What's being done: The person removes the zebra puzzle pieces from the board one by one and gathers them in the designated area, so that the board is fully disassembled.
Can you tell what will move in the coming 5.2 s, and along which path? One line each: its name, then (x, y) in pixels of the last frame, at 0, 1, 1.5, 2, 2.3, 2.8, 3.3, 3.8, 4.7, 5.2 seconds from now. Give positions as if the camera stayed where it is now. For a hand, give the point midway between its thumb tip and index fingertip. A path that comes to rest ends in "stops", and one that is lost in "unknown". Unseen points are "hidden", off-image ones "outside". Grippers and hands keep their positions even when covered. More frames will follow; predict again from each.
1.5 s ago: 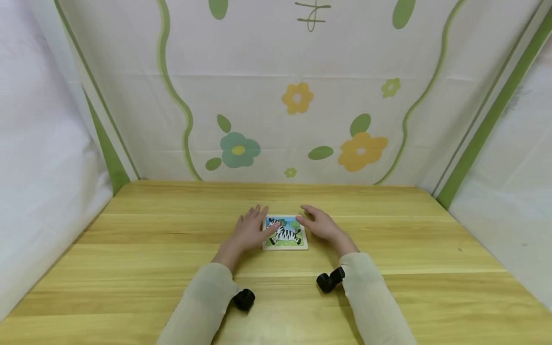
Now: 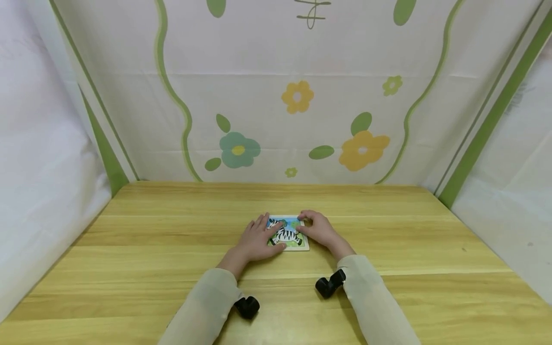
light blue and green puzzle piece: (296, 222) (296, 222) (295, 220) (295, 220) (295, 219) (307, 209) (331, 208) (355, 211) (376, 219) (374, 220)
right hand: (297, 224) (298, 221) (299, 218) (297, 221) (298, 220) (311, 212) (336, 209) (363, 211) (382, 218) (381, 219)

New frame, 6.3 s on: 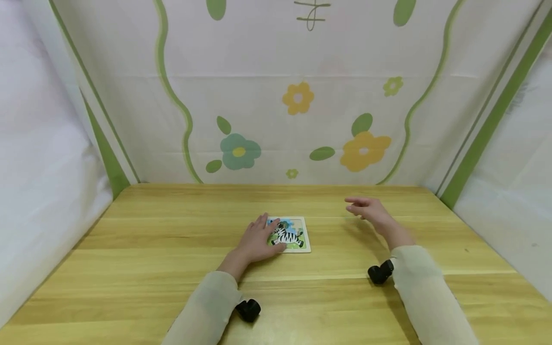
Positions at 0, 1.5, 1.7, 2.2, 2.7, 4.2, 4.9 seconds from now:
blue puzzle piece with dark patch: (285, 223) (286, 223) (285, 224) (285, 223) (285, 223) (303, 208) (348, 205)
right hand: (348, 204) (289, 227) (289, 227) (289, 227) (290, 224) (309, 211) (354, 207)

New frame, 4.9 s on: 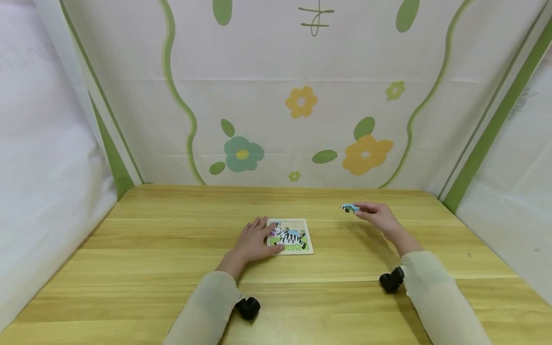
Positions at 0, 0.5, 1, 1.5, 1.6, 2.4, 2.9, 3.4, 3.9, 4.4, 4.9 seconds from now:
blue puzzle piece with dark patch: (350, 208) (362, 217) (360, 221) stops
right hand: (356, 209) (369, 217) (366, 222) (366, 222) (366, 222) (340, 211) (303, 213) (285, 223) (279, 230) stops

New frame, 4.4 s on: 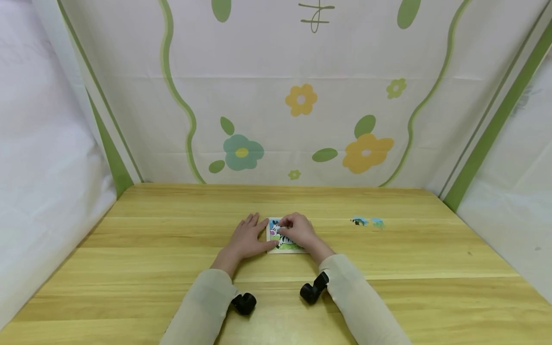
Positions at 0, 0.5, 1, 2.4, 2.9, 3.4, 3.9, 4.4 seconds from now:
blue and white zebra head puzzle piece: (275, 224) (274, 224) (275, 224) (275, 223) (282, 219) (306, 214) (339, 212) (341, 217)
right hand: (278, 230) (278, 228) (279, 226) (279, 226) (284, 219) (310, 213) (343, 211) (347, 215)

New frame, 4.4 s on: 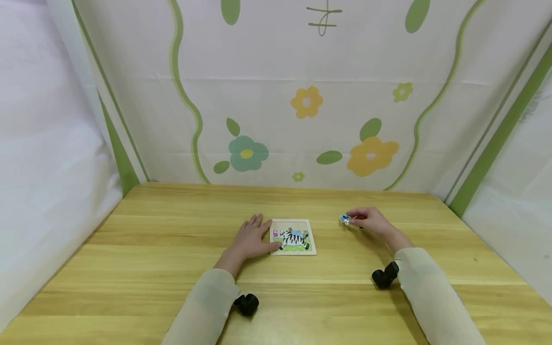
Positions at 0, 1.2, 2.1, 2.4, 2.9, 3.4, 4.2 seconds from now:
right hand: (350, 218) (345, 222) (345, 217) (344, 214) (323, 220) (309, 232) (304, 239)

